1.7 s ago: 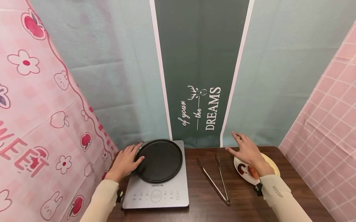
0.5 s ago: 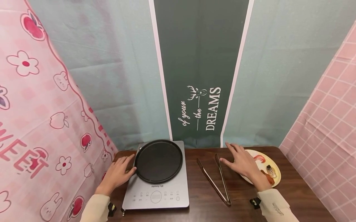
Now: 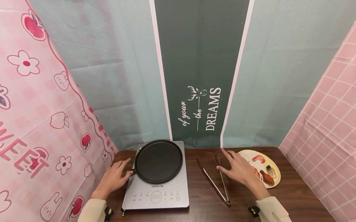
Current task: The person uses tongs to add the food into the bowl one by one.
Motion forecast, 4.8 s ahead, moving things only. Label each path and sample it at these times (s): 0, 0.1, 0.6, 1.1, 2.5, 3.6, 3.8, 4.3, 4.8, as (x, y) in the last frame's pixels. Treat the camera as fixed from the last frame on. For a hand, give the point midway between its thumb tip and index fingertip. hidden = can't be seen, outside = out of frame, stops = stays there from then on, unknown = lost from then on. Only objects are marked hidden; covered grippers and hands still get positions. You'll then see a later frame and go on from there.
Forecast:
left hand: (132, 167) (132, 168) (130, 171) (126, 175) (126, 178) (126, 179) stops
right hand: (224, 159) (224, 160) (223, 166) (222, 170) (221, 181) (226, 183) stops

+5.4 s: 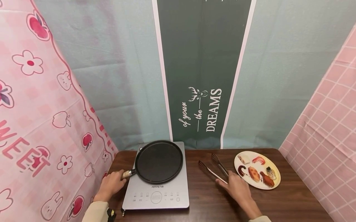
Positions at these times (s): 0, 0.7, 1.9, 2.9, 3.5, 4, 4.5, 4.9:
metal tongs: (221, 175) (227, 172) (237, 169) (245, 165) (251, 166) (253, 167) stops
right hand: (227, 181) (234, 178) (247, 178) (254, 174) (261, 174) (264, 174) (266, 175) (268, 175)

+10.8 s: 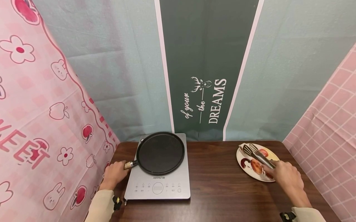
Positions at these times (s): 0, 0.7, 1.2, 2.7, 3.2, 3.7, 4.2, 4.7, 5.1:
metal tongs: (261, 158) (260, 157) (258, 155) (250, 150) (245, 148) (240, 146) (235, 144) (232, 143) (229, 142)
grey and pink fish piece: (245, 148) (243, 146) (241, 144) (233, 140) (228, 137) (223, 136) (218, 135) (214, 134) (211, 133)
right hand: (271, 166) (270, 163) (269, 163) (261, 159) (256, 156) (250, 154) (246, 154) (243, 154) (240, 153)

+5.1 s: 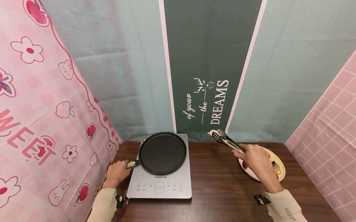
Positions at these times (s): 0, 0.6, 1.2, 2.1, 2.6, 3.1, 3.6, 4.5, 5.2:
metal tongs: (230, 143) (224, 142) (219, 141) (213, 140) (209, 140) (205, 141) (201, 141) (196, 141) (192, 142)
grey and pink fish piece: (213, 134) (207, 133) (202, 133) (196, 132) (193, 133) (188, 133) (185, 133) (180, 135) (176, 137)
right hand: (242, 153) (235, 151) (230, 151) (223, 148) (219, 149) (214, 148) (210, 148) (205, 149) (201, 150)

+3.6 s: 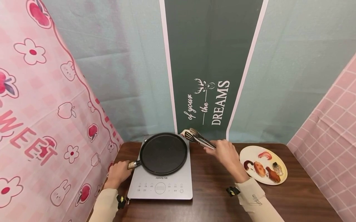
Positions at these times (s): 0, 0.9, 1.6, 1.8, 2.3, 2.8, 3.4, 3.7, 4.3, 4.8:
metal tongs: (202, 141) (197, 142) (193, 143) (192, 144) (190, 145) (190, 146) (190, 148) (192, 148) (202, 148) (208, 147)
grey and pink fish piece: (186, 134) (181, 136) (177, 138) (176, 139) (171, 150) stops
right hand: (211, 149) (206, 149) (202, 151) (200, 151) (198, 151) (198, 153) (199, 156) (201, 155) (209, 154) (217, 154)

